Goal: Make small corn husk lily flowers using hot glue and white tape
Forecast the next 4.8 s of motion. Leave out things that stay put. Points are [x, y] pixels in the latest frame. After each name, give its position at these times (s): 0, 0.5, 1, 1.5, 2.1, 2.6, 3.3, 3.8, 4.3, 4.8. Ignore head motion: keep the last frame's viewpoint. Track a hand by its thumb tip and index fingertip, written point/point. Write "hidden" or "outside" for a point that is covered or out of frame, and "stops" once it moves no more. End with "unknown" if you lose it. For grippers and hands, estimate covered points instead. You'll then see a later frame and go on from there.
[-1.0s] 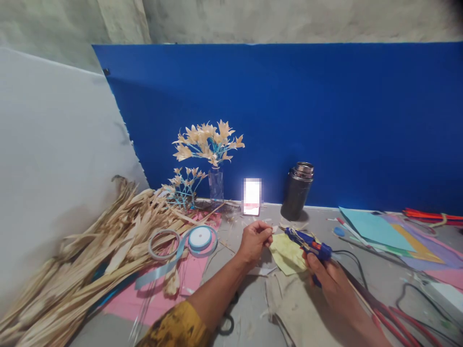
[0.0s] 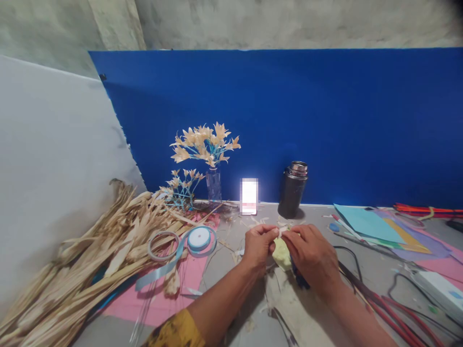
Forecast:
small corn husk flower: [280, 231] [287, 237] [287, 235] [285, 234] [285, 235] [288, 237] [288, 239] [290, 245] [282, 237] [245, 246]
left hand: [284, 228]/[278, 231] [293, 237]/[285, 241] [293, 238]/[287, 242] [288, 239]/[284, 242] [283, 238]/[286, 239] [289, 241]/[286, 243] [290, 244]/[287, 244] [291, 250]/[288, 249] [285, 243]/[279, 243] [249, 253]/[242, 252]
right hand: [286, 235]/[283, 239] [299, 226]/[298, 229] [291, 229]/[292, 234] unknown

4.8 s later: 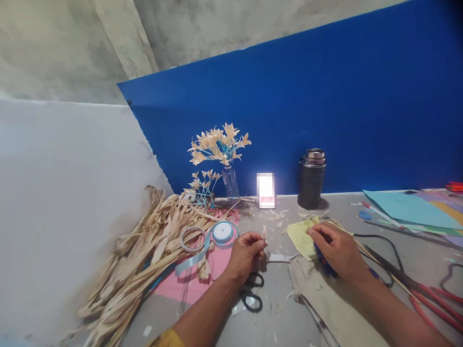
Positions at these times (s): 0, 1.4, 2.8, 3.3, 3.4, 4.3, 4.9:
small corn husk flower: [264, 235] [286, 258] [285, 257] [278, 256] [278, 257] [284, 260] [268, 248]
left hand: [268, 241]/[262, 241] [286, 261]/[285, 262] [282, 255]/[284, 250] [276, 247]/[270, 256] [277, 249]/[271, 256] [284, 262]/[282, 264] [271, 247]/[265, 246]
right hand: [310, 229]/[310, 238] [290, 252]/[291, 255] [298, 249]/[301, 258] [296, 252]/[298, 261] [296, 252]/[298, 261] [292, 257]/[294, 266] [311, 223]/[310, 229]

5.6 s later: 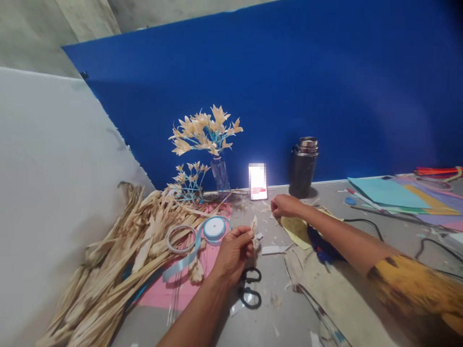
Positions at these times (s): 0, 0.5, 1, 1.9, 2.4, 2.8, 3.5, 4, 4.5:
blue hot glue gun: [323, 247] [323, 247] [323, 247] [340, 233] [325, 222] [319, 224] stops
small corn husk flower: [254, 227] [251, 223] [280, 224] [280, 207] [279, 198] stops
small corn husk petal: hidden [271, 213] [287, 235] [285, 215] [284, 208] stops
left hand: [257, 232]/[249, 232] [256, 229]/[249, 231] [289, 230]/[275, 230] [283, 215]/[278, 214] [283, 202]/[277, 205] [284, 203]/[278, 205] stops
right hand: [270, 212]/[269, 206] [276, 213]/[273, 215] [302, 236]/[293, 236] [345, 241]/[335, 230] [320, 228]/[317, 224] [318, 231]/[317, 230] [321, 230]/[321, 230] [317, 232]/[322, 236] [318, 231]/[322, 237]

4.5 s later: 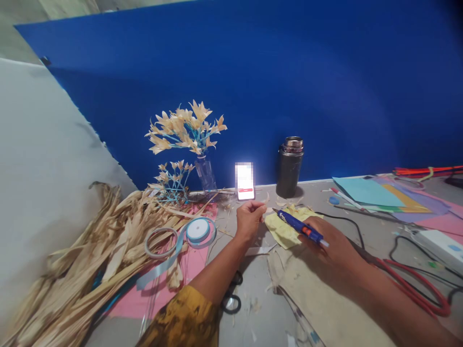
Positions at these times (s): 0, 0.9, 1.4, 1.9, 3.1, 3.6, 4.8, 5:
blue hot glue gun: [302, 227] [300, 234] [309, 237] hidden [328, 249] stops
small corn husk flower: [266, 200] [269, 202] [268, 201] [276, 212] [287, 212] [283, 209] [262, 219] [262, 227]
small corn husk petal: [270, 210] [272, 212] [270, 211] [278, 220] [291, 212] [293, 208] hidden hidden
left hand: [269, 206]/[265, 208] [271, 209]/[267, 210] [270, 208]/[266, 209] [281, 212]/[274, 214] [294, 218]/[289, 217] [288, 216]/[279, 216] [270, 224]/[259, 224] [268, 236]/[256, 239]
right hand: [299, 233]/[304, 238] [309, 241]/[302, 239] [320, 246]/[316, 243] [287, 220]/[287, 227] [288, 208]/[288, 210] [293, 209]/[296, 211] [305, 208]/[302, 226] [282, 231]/[281, 231]

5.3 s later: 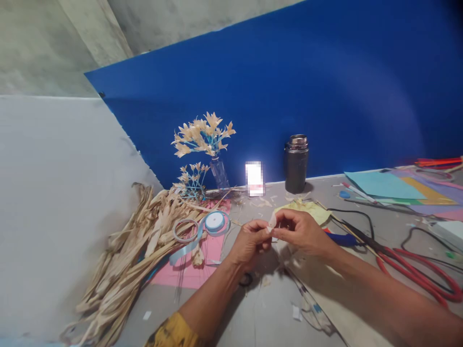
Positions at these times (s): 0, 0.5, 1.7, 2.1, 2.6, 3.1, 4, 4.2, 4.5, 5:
small corn husk flower: [272, 224] [274, 229] [271, 230] [270, 229] [268, 226] [274, 230] [280, 236] [274, 234] [269, 231] [264, 223]
left hand: [275, 230]/[268, 232] [275, 233]/[271, 235] [274, 230]/[270, 232] [276, 236]/[272, 237] [271, 228]/[267, 232] [275, 230]/[271, 236] [275, 233]/[274, 241] [270, 227]/[270, 238] [265, 225]/[263, 234] [260, 219]/[261, 230]
right hand: [268, 231]/[274, 232] [271, 232]/[274, 235] [276, 232]/[275, 234] [271, 234]/[277, 235] [281, 217]/[282, 229] [275, 230]/[277, 235] [279, 226]/[275, 232] [277, 229]/[275, 235] [274, 237]/[276, 245] [270, 242]/[270, 252]

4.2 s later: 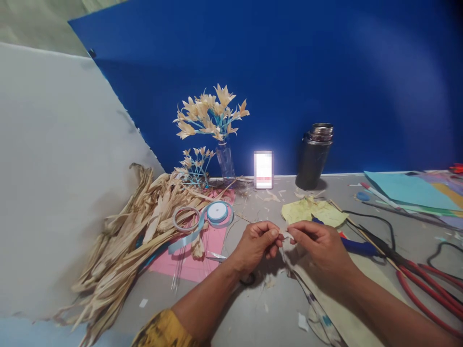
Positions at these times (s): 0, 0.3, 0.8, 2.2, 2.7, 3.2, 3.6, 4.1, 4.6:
small corn husk flower: [285, 235] [279, 232] [275, 223] [222, 226] [237, 217] [250, 209] [260, 203] [258, 207] [255, 208]
small corn husk petal: hidden hidden hidden hidden [282, 188] [277, 200] [271, 217] [270, 231] [273, 227]
left hand: [282, 229]/[279, 239] [277, 226]/[272, 234] [272, 219]/[270, 229] [214, 227]/[215, 243] [220, 229]/[219, 244] unknown
right hand: [288, 230]/[285, 236] [284, 239]/[285, 247] [279, 244]/[277, 254] [289, 321]/[289, 327] [279, 189]/[279, 185] [277, 189]/[277, 187] [275, 218]/[272, 213] [275, 233]/[270, 226] [270, 230]/[273, 235]

